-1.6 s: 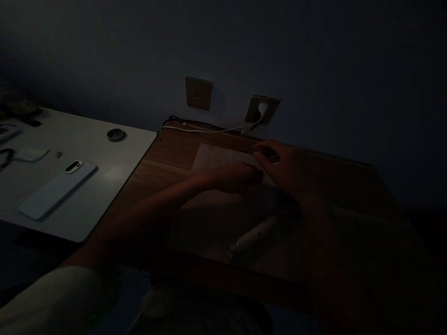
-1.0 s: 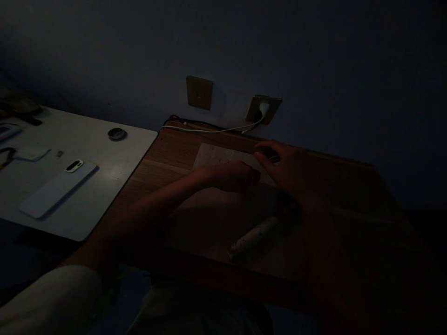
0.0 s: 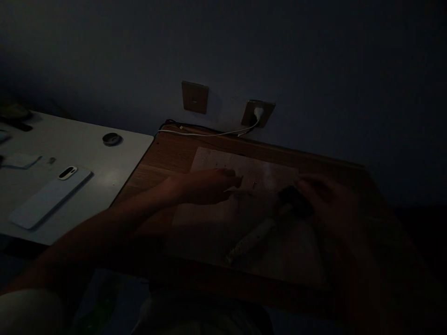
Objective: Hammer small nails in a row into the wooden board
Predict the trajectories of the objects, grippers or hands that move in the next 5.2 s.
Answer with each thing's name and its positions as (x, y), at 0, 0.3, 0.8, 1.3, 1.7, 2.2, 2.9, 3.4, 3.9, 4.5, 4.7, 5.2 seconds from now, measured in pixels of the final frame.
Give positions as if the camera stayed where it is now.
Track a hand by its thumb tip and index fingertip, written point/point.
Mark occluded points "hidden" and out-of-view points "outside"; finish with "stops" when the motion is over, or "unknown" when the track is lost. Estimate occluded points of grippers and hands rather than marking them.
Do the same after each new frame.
black rubber mallet with white-wrapped wooden handle: (270, 224) (270, 224) (270, 224) (270, 224) (270, 224) (270, 224) (270, 224) (270, 235) (254, 215) (176, 146) (172, 152) (178, 158)
square light wooden board: (242, 210) (242, 210) (236, 214) (190, 201) (170, 198) (204, 211) (243, 228) (242, 224) stops
left hand: (229, 194)/(236, 190) (181, 203)/(189, 193) (179, 208)/(178, 189) (121, 180)/(117, 176) (113, 179)/(106, 176) (144, 190)/(141, 188) (176, 200)/(180, 197) (245, 259)/(247, 242) (216, 245)/(223, 227) (171, 169)/(167, 172) (172, 171)/(167, 176) (175, 176)/(171, 178)
right hand: (298, 184)/(296, 179) (327, 230)/(325, 229) (309, 231)/(304, 229) (255, 221)/(253, 217) (229, 218)/(228, 216) (272, 218)/(273, 218) (317, 229)/(313, 230) (313, 223)/(306, 218) (302, 231)/(311, 198) (253, 191)/(238, 191) (251, 187)/(239, 190) (218, 168)/(213, 164)

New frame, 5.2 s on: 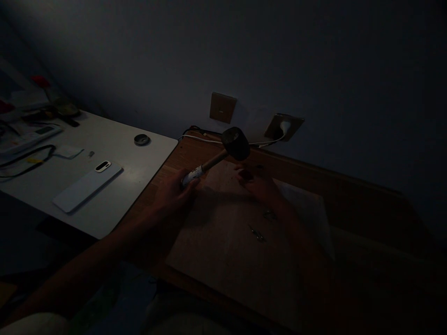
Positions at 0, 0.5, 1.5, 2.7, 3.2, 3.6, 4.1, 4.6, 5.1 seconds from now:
black rubber mallet with white-wrapped wooden handle: (208, 165) (207, 167) (208, 172) (198, 180) (201, 181) (218, 183) (214, 180) (211, 183) (213, 184)
left hand: (196, 179)/(191, 181) (196, 180)/(190, 182) (190, 183)/(186, 178) (184, 200)/(181, 196) (187, 199)/(183, 201) (202, 197)/(196, 194) (201, 194)/(192, 194) (196, 197)/(189, 198) (197, 198)/(192, 198)
right hand: (237, 176)/(232, 172) (233, 179)/(226, 173) (267, 195)/(260, 189) (244, 181)/(237, 176) (241, 180)/(235, 170) (255, 188)/(253, 171) (260, 208)/(254, 208) (251, 183)/(245, 182) (251, 185)/(245, 176)

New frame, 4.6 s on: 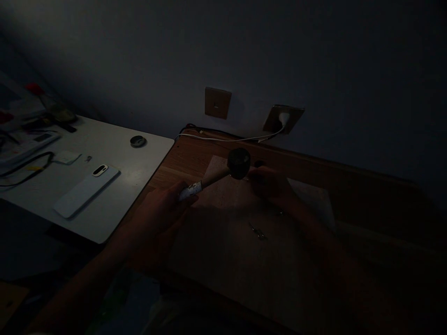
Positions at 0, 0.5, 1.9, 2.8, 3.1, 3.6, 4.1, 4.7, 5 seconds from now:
black rubber mallet with white-wrapped wooden handle: (209, 181) (211, 183) (216, 182) (228, 182) (234, 185) (226, 180) (223, 183) stops
left hand: (193, 197)/(187, 198) (194, 199)/(189, 199) (199, 198)/(193, 198) (211, 196)/(204, 194) (217, 200)/(210, 194) (212, 195)/(203, 196) (209, 199)/(201, 199) stops
right hand: (250, 180)/(244, 179) (250, 182)/(244, 173) (262, 185)/(258, 180) (254, 183)/(253, 179) (282, 195)/(275, 177) (282, 208)/(271, 201) (275, 191)/(274, 184) (268, 188)/(262, 179) (267, 188)/(263, 178)

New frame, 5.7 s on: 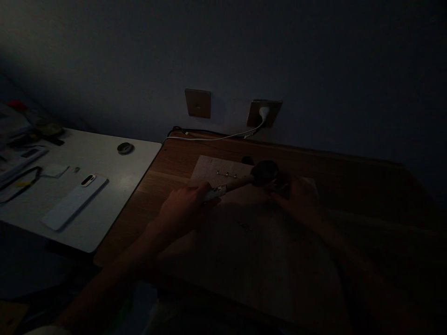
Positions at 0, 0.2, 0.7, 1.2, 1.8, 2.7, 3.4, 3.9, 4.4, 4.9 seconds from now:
black rubber mallet with white-wrapped wooden handle: (232, 185) (230, 182) (227, 183) (224, 182) (226, 183) (246, 182) (239, 184) (238, 184) (257, 185) (253, 180)
left hand: (214, 201)/(207, 197) (213, 198)/(207, 195) (211, 199)/(205, 196) (208, 199)/(203, 196) (210, 199)/(205, 196) (229, 197)/(221, 194) (223, 199)/(216, 196) (221, 199)/(215, 196) (239, 201)/(230, 195) (237, 196)/(229, 193)
right hand: (269, 189)/(270, 182) (259, 219)/(251, 214) (256, 229)/(246, 234) (271, 187)/(266, 184) (265, 184)/(265, 178) (258, 230)/(243, 227) (283, 185)/(276, 181) (279, 185)/(273, 184) (275, 190)/(280, 186) (258, 229)/(240, 230)

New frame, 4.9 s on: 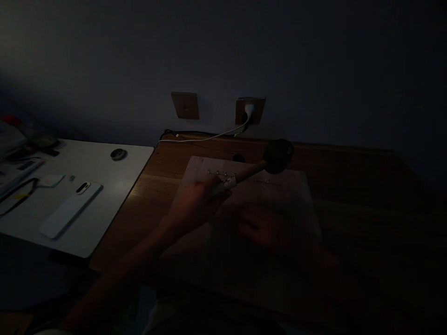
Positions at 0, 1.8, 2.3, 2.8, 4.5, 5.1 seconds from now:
black rubber mallet with white-wrapped wooden handle: (242, 177) (262, 185) (247, 215) (231, 203) stops
square light wooden board: (241, 227) (241, 227) (241, 227) (241, 227) (298, 216) (232, 199)
left hand: (227, 193)/(220, 191) (240, 199)/(235, 192) (210, 228)/(224, 213) (195, 232)/(199, 214) (226, 241)/(243, 225) (165, 222)/(172, 208)

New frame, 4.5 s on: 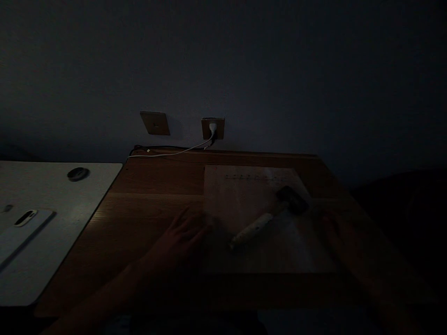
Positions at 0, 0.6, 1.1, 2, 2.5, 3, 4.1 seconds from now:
square light wooden board: (260, 214) (204, 208) (207, 212) (205, 216) stops
left hand: (200, 248)/(214, 230) (136, 241)/(144, 225) (135, 241)/(145, 228) (175, 171)/(177, 168) (181, 174)/(181, 177) unknown
right hand: (323, 215)/(315, 211) (260, 214)/(258, 208) (263, 207)/(263, 206) (225, 176)/(224, 179) (217, 174)/(213, 177) (211, 173)/(208, 174) (193, 171)/(188, 173)

